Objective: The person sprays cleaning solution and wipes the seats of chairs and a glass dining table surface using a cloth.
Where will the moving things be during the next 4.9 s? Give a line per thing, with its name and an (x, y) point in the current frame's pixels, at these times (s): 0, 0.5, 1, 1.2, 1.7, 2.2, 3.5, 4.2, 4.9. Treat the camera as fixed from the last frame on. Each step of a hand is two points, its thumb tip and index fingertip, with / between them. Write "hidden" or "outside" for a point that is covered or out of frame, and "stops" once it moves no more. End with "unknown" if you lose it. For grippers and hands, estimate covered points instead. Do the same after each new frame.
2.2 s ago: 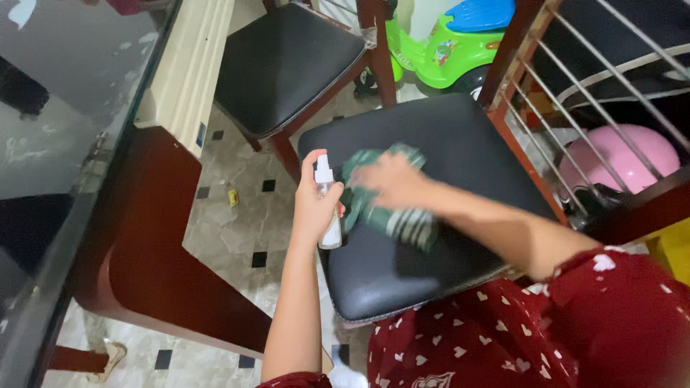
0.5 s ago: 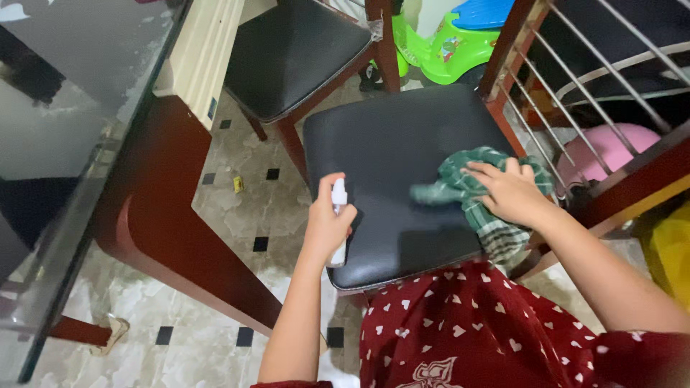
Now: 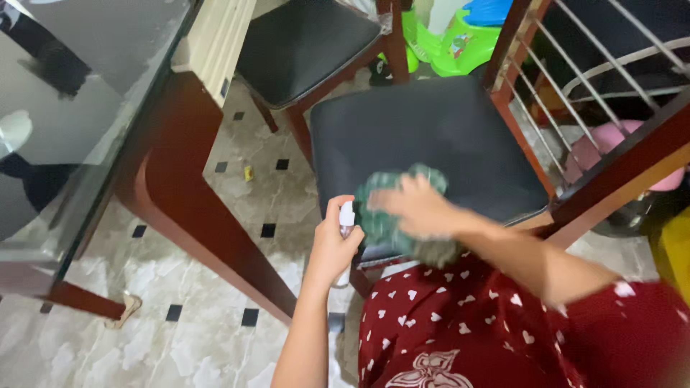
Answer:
small clear spray bottle with white nozzle: (344, 242) (320, 258) (365, 246) (383, 237) (387, 233) (384, 176) (381, 176) (377, 178) (375, 180)
green checked cloth: (408, 213) (375, 184) (490, 201) (479, 216) (492, 177) (443, 183) (377, 129) (397, 101) (333, 147)
left hand: (358, 228)/(352, 200) (327, 242)/(307, 212) (375, 232)/(359, 198) (394, 224)/(381, 189) (399, 219)/(387, 185) (392, 161)/(377, 129) (387, 162)/(367, 134) (383, 165)/(362, 137) (380, 167)/(361, 144)
right hand: (401, 222)/(372, 203) (357, 200)/(351, 175) (467, 201)/(480, 180) (481, 220)/(475, 186) (467, 169)/(481, 144) (430, 178)/(433, 149) (372, 138)/(364, 114) (378, 101)/(393, 87) (338, 164)/(319, 144)

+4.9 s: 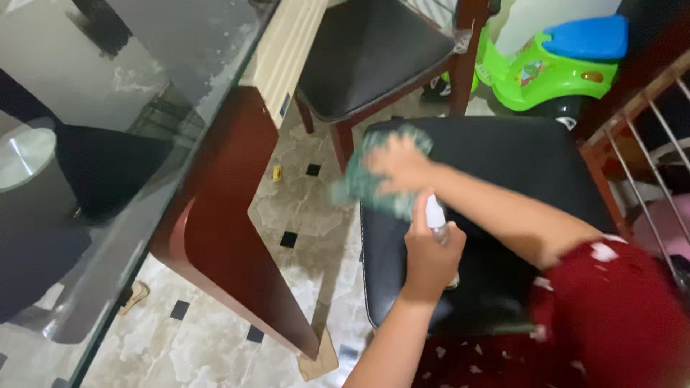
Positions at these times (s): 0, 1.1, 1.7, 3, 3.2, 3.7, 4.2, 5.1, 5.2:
small clear spray bottle with white nozzle: (442, 239) (381, 290) (394, 294) (467, 263) (471, 259) (594, 298) (577, 252) (524, 192) (516, 183)
green checked cloth: (383, 172) (393, 200) (474, 267) (537, 216) (520, 241) outside outside (596, 231) (596, 241)
left hand: (451, 224)/(432, 191) (393, 274)/(371, 238) (405, 279)/(384, 240) (475, 247)/(464, 208) (482, 245)/(472, 203) (622, 289)/(629, 237) (606, 243)/(610, 191) (542, 181)/(538, 140) (531, 170)/(528, 128)
right hand: (385, 191)/(368, 166) (385, 207)/(372, 184) (454, 283)/(435, 245) (518, 215)/(529, 185) (506, 246)/(520, 217) outside outside (551, 207)/(600, 203) (544, 208)/(605, 202)

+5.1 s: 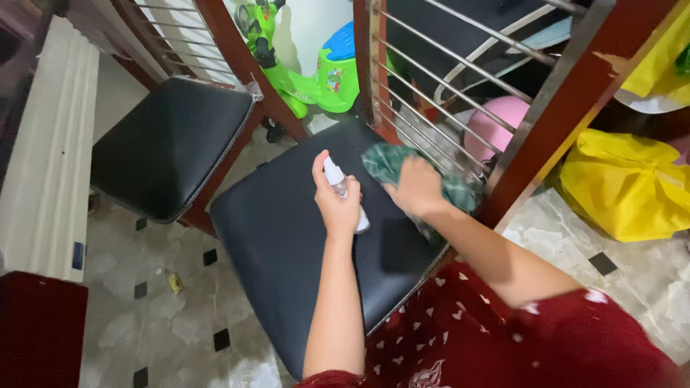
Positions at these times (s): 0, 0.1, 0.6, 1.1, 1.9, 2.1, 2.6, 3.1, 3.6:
small clear spray bottle with white nozzle: (345, 194) (333, 193) (323, 203) (328, 197) (343, 194) (339, 197) (320, 202) (309, 206) (293, 211)
green checked cloth: (420, 183) (424, 191) (339, 136) (423, 183) (399, 161) (423, 189) (378, 173) (367, 162) (368, 172)
left hand: (351, 179)/(327, 153) (337, 177)/(311, 151) (324, 186)/(294, 167) (331, 181)/(299, 160) (350, 185)/(327, 161) (345, 186)/(319, 162) (326, 189)/(299, 168) (311, 192)/(281, 172) (295, 194)/(258, 178)
right hand: (384, 185)/(411, 162) (378, 190)/(412, 160) (309, 153)/(319, 134) (395, 174)/(419, 157) (378, 153)/(396, 148) (400, 184)/(424, 177) (351, 188)/(355, 165) (341, 174)/(346, 149) (338, 186)/(337, 160)

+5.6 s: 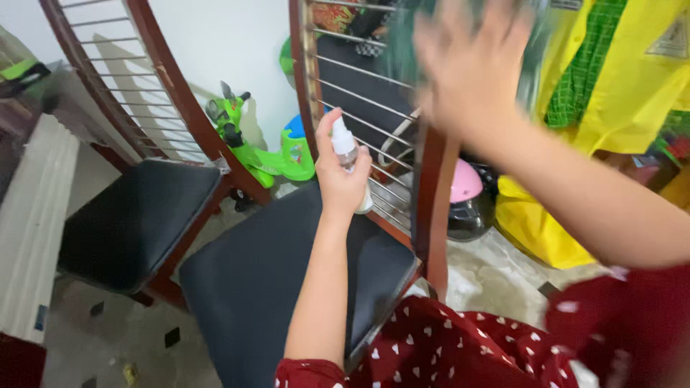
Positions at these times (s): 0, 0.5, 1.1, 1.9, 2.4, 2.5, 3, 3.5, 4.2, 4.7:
small clear spray bottle with white nozzle: (350, 164) (316, 183) (275, 188) (268, 195) (273, 194) (276, 191) (282, 194) (315, 185) (321, 185) (294, 236)
green checked cloth: (464, 48) (452, 26) (382, 78) (335, 113) (356, 26) (314, 20) (363, 9) (444, 11) (450, 12) (428, 74)
left hand: (363, 152)/(338, 116) (324, 167)/(299, 140) (281, 173)/(256, 148) (271, 180)/(243, 160) (275, 179)/(249, 156) (279, 177)/(254, 154) (284, 178)/(257, 155) (324, 173)/(304, 143) (330, 168)/(307, 138) (298, 219)/(274, 195)
right hand: (442, 78)/(441, 42) (391, 23)/(392, 6) (307, 50)/(307, 33) (313, 136)/(308, 118) (301, 33)/(309, 25) (302, 44)/(310, 35) (337, 46)/(340, 31) (376, 56)/(378, 40) (390, 68)/(389, 51) (385, 116)/(386, 102)

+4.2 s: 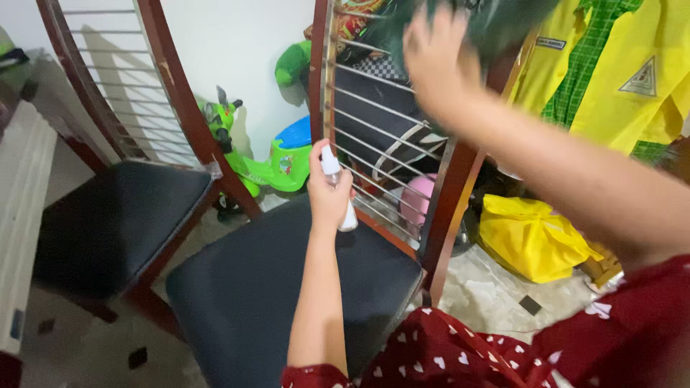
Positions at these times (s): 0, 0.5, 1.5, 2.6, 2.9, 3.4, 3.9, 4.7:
small clear spray bottle with white nozzle: (339, 188) (307, 239) (274, 271) (146, 183) (149, 184) (168, 177) (152, 199) (164, 229)
green checked cloth: (474, 32) (458, 84) (331, 229) (209, 136) (191, 105) (227, 112) (246, 113) (226, 191)
wooden chair with black seat and metal back bars: (121, 226) (121, 226) (121, 226) (121, 226) (148, 210) (154, 200) (155, 194) (161, 210)
left hand: (349, 171)/(329, 140) (312, 222)/(289, 196) (282, 262)/(267, 262) (162, 176)/(127, 179) (163, 179)/(120, 179) (179, 174)/(136, 175) (163, 195)/(121, 196) (175, 225)/(143, 229)
right hand: (412, 79)/(413, 63) (413, 122)/(415, 108) (302, 253)/(291, 234) (193, 107)/(217, 100) (166, 77)/(184, 75) (214, 88)/(225, 89) (235, 94)/(257, 84) (222, 185)/(229, 178)

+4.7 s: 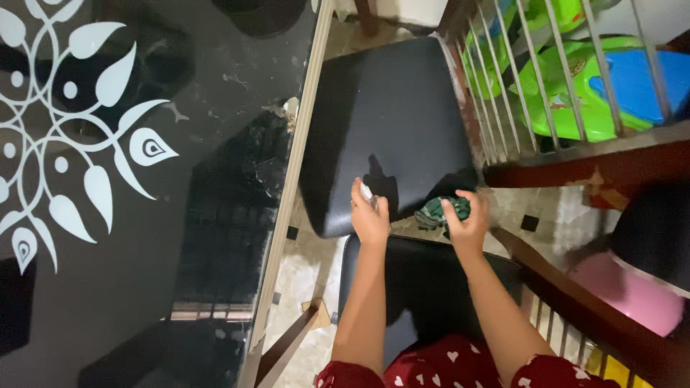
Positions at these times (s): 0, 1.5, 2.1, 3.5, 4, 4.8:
small clear spray bottle with white nozzle: (369, 197) (368, 170) (381, 186) (385, 183) (384, 180) (380, 186)
green checked cloth: (443, 212) (447, 129) (412, 136) (409, 108) (389, 91) (377, 78)
left hand: (379, 198)/(355, 180) (378, 169)/(357, 150) (389, 182)/(381, 182) (388, 179)/(384, 173) (386, 177)/(379, 169) (384, 180)/(380, 180)
right hand: (445, 202)/(460, 192) (431, 140)/(434, 121) (389, 168)/(376, 159) (376, 126)/(375, 118) (359, 126)/(360, 119) (307, 140)/(301, 136)

